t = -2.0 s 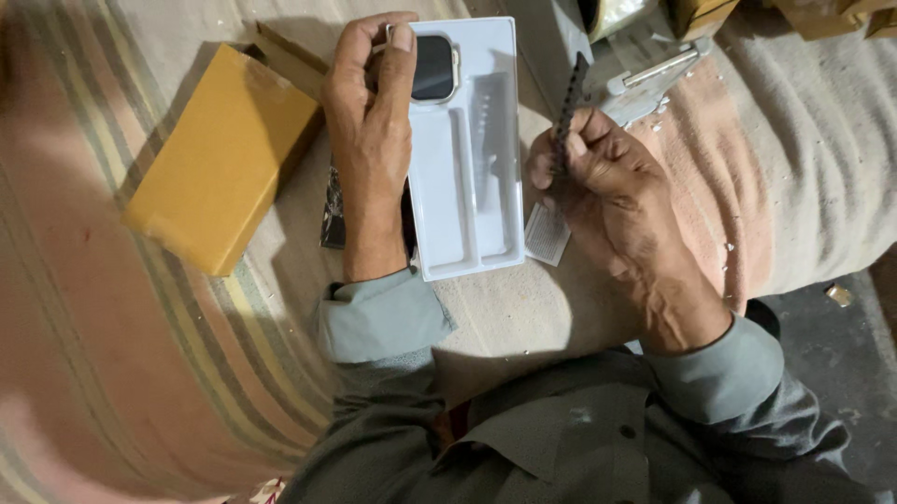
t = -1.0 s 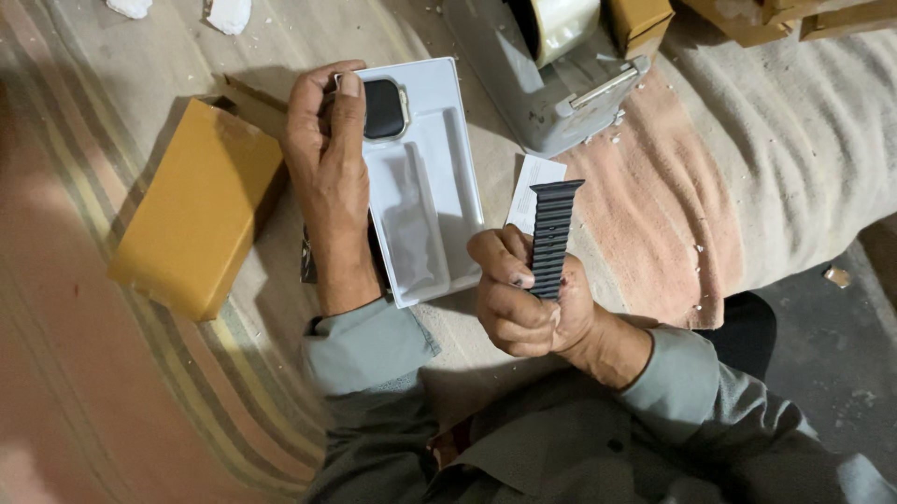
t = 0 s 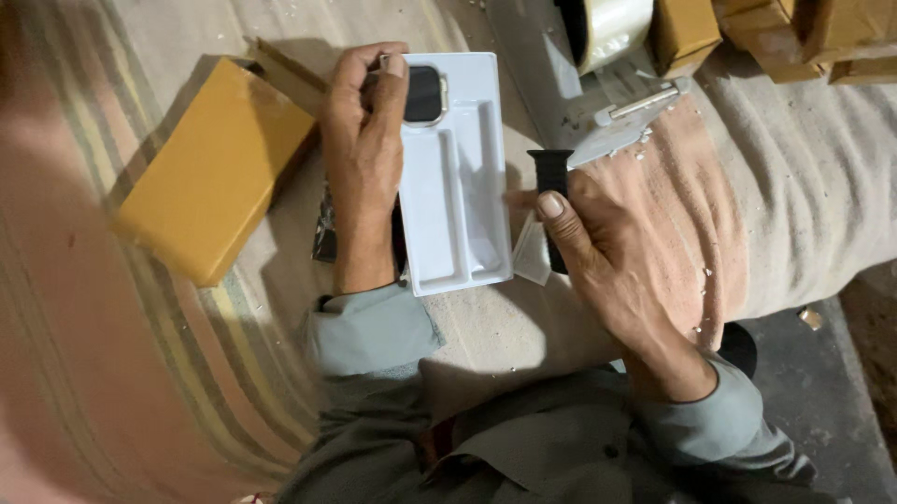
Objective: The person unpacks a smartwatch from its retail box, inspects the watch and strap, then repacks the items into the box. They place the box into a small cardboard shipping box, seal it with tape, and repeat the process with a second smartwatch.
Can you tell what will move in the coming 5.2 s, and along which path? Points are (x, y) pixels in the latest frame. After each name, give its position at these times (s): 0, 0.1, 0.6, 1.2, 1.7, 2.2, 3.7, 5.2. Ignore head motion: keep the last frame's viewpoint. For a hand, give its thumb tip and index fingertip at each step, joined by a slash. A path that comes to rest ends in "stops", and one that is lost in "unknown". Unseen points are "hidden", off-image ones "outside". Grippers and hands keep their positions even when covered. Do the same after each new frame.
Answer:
white box tray with smartwatch: (451, 174) (452, 177) (451, 175) (412, 162) (380, 156) (406, 166) (441, 164) (357, 149)
long black ridged watch strap: (555, 203) (546, 186) (490, 190) (446, 182) (415, 169) (439, 188) (468, 195) (388, 149)
black watch strap with buckle: hidden hidden hidden hidden (487, 212) (519, 193) (525, 189) (386, 113)
left hand: (397, 64)/(405, 56) (399, 67)/(406, 58) (397, 69)/(409, 56) (318, 61)/(331, 54) (276, 66)/(298, 74) (319, 62)/(327, 50) (371, 67)/(383, 51) (236, 68)/(260, 75)
right hand: (549, 210)/(522, 211) (538, 205)/(538, 202) (500, 172)/(510, 151) (563, 183)/(568, 175) (491, 221)/(514, 203) (533, 199)/(538, 190) (541, 194)/(553, 195) (516, 155)/(520, 158)

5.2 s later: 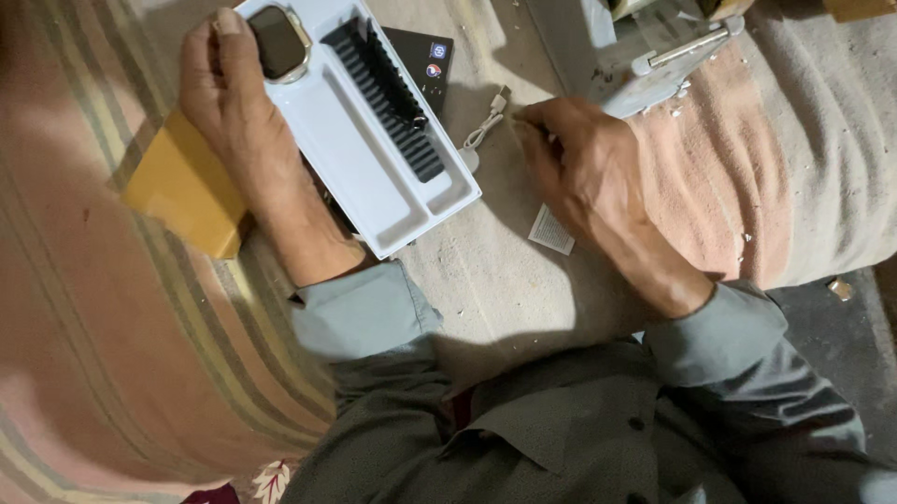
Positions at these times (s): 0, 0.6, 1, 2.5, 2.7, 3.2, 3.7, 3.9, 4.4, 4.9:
white box tray with smartwatch: (357, 118) (357, 125) (477, 132) (478, 144) (447, 139) (515, 150) (583, 91) (570, 112) (545, 101) (532, 93)
long black ridged watch strap: (390, 118) (390, 123) (508, 123) (507, 178) (482, 161) (529, 193) (558, 134) (543, 154) (513, 142) (500, 134)
black watch strap with buckle: (387, 78) (395, 91) (522, 108) (506, 143) (474, 125) (541, 154) (599, 118) (578, 142) (550, 130) (541, 118)
white charging cable: (482, 132) (494, 143) (533, 179) (471, 203) (448, 192) (480, 209) (525, 107) (512, 121) (480, 104) (467, 96)
white paper leaflet: (554, 227) (554, 227) (554, 227) (554, 227) (554, 227) (554, 227) (554, 227) (554, 227) (553, 214) (577, 212)
left hand: (227, 31)/(253, 38) (227, 32)/(254, 34) (403, 34)/(413, 36) (413, 27)/(429, 19) (373, 26)/(392, 11) (399, 36)/(486, 21) (456, 76)/(503, 88) (435, 72)/(482, 116) (387, 46)/(451, 69) (373, 44)/(434, 46)
right hand: (525, 121)/(530, 125) (527, 119)/(519, 121) (541, 208)/(560, 193) (582, 170)/(580, 160) (591, 188)/(584, 182) (551, 218)/(527, 203) (561, 164)/(550, 152) (573, 201)/(569, 191) (594, 201)/(561, 181) (578, 218)/(563, 221)

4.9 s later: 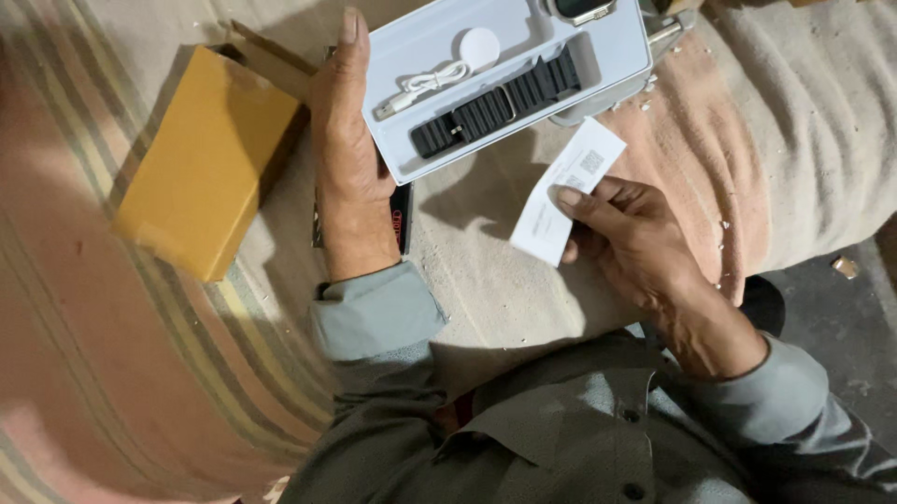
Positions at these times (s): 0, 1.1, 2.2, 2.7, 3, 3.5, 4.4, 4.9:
white box tray with smartwatch: (507, 70) (551, 48) (633, 99) (614, 112) (629, 101) (626, 118) (734, 140) hidden
long black ridged watch strap: (479, 115) (493, 127) (599, 161) (581, 176) (589, 167) (594, 181) hidden hidden
black watch strap with buckle: (519, 95) (534, 110) (633, 148) (626, 157) (633, 147) (639, 151) hidden hidden
white charging cable: (437, 76) (491, 69) hidden hidden hidden hidden hidden hidden
white paper leaflet: (568, 190) (738, 7) (743, 97) (729, 128) (731, 114) (773, 140) hidden hidden
black smartwatch box lid: (350, 175) (350, 175) (350, 175) (350, 175) (381, 131) (404, 99) (794, 107) (719, 80)
left hand: (343, 32)/(406, 31) (398, 11)/(454, 56) (536, 105)/(541, 55) (436, 87)/(389, 49) (422, 148)/(344, 29) (451, 118)/outside (687, 218)/(846, 43) (584, 191)/(722, 57)
right hand: (569, 196)/(554, 201) (697, 74)/(656, 88) (664, 137)/(621, 148) (629, 159)/(598, 150) (641, 160)/(609, 150) (654, 164)/(618, 156) (739, 140)/(686, 113) (813, 65)/(775, 37)

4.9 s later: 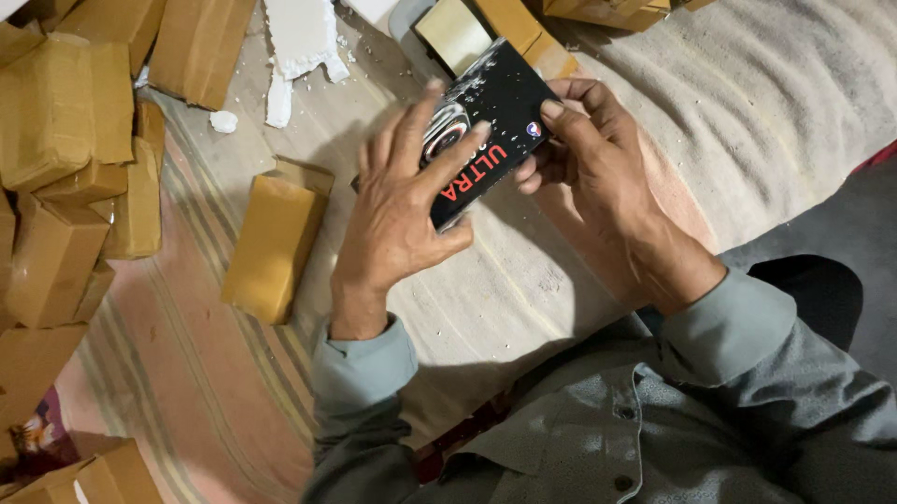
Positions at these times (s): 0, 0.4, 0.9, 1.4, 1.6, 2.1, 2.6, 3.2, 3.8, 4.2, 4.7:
black smartwatch box lid: (465, 137) (453, 144) (466, 151) (499, 166) (492, 169) (578, 94) (581, 109) (596, 113) (496, 152) (435, 130) (375, 119)
small brown cardboard shipping box: (275, 244) (275, 244) (275, 244) (262, 237) (277, 222) (337, 194) (393, 205) (395, 206) (348, 219) (391, 182) (370, 159)
left hand: (466, 222)/(468, 125) (397, 176)/(334, 135) (390, 184)/(345, 142) (307, 168)/(270, 161) (294, 161)/(265, 157) (297, 126)/(295, 120) (381, 113)/(373, 101) (412, 122)/(426, 115) (337, 121)/(340, 87) (278, 40)/(281, 19) (298, 138)/(274, 114)
right hand: (554, 101)/(542, 92) (545, 125)/(533, 112) (494, 163)/(497, 153) (491, 183)/(490, 174) (489, 188)/(492, 174) (555, 145)/(562, 111) (574, 163)/(594, 109) (594, 169)/(609, 132) (473, 197)/(482, 170) (430, 184)/(457, 93) (411, 167)/(389, 126)

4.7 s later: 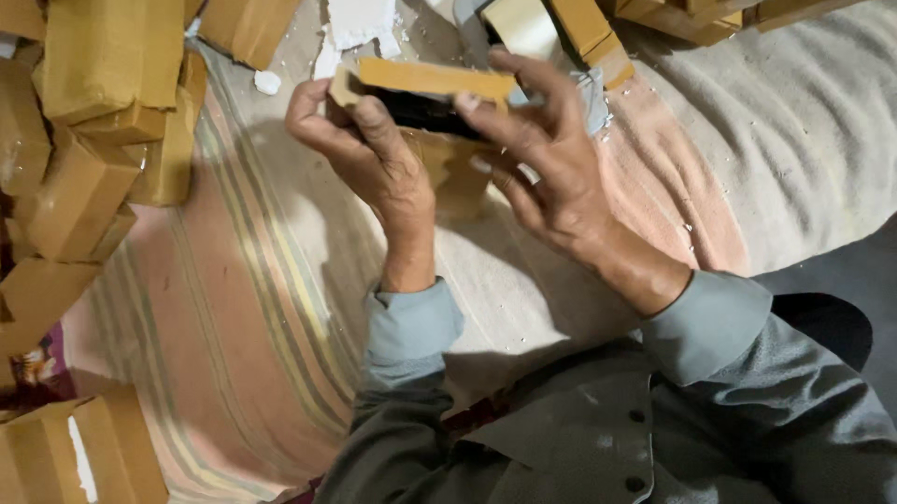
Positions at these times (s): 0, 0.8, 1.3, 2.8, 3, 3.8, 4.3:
black smartwatch box lid: (428, 112) (456, 110) (481, 78) hidden hidden hidden hidden
small brown cardboard shipping box: (437, 143) (464, 147) (464, 98) (475, 140) (449, 170) (427, 182) (431, 183)
left hand: (368, 116)/(343, 93) (415, 107)/(419, 114) (430, 75)/(405, 30) (496, 170)/(475, 89) (494, 182)/(492, 109) (546, 140)/(500, 117) (548, 149)/(504, 125)
right hand: (471, 157)/(461, 112) (488, 111)/(483, 85) (532, 47)/(522, 28) (528, 229)/(515, 157) (597, 137)/(586, 117) (552, 86)/(577, 85) (565, 96)/(578, 111)

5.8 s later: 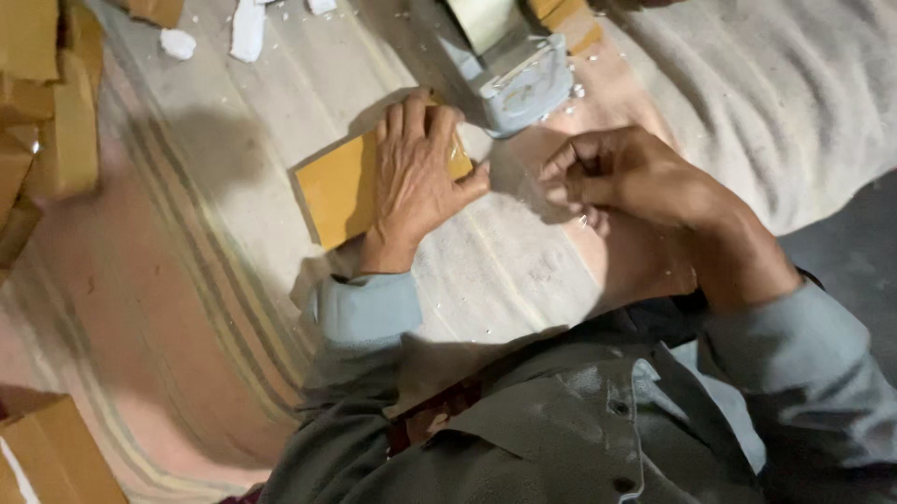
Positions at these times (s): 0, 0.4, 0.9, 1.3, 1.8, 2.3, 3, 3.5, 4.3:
small brown cardboard shipping box: (381, 174) (343, 194) (347, 198) (347, 194) (343, 200) (347, 181) (357, 158) (367, 159) (333, 158)
strip of clear tape: (530, 185) (414, 188) (402, 169) (409, 164) (407, 170) (367, 140) (349, 141) (367, 159) hidden
left hand: (482, 168)/(446, 108) (444, 178)/(367, 123) (439, 196)/(344, 153) (438, 195)/(344, 152) (442, 199)/(348, 148) (412, 188)/(304, 142) (324, 147)/(309, 156) (376, 174)/(359, 129) (265, 155)/(249, 115)
right hand: (557, 190)/(544, 181) (424, 190)/(395, 131) (407, 163)/(391, 94) (398, 174)/(417, 93) (428, 125)/(440, 86) (387, 187)/(405, 148) (370, 156)/(402, 131) (394, 133)/(385, 110) (285, 139)/(294, 89)

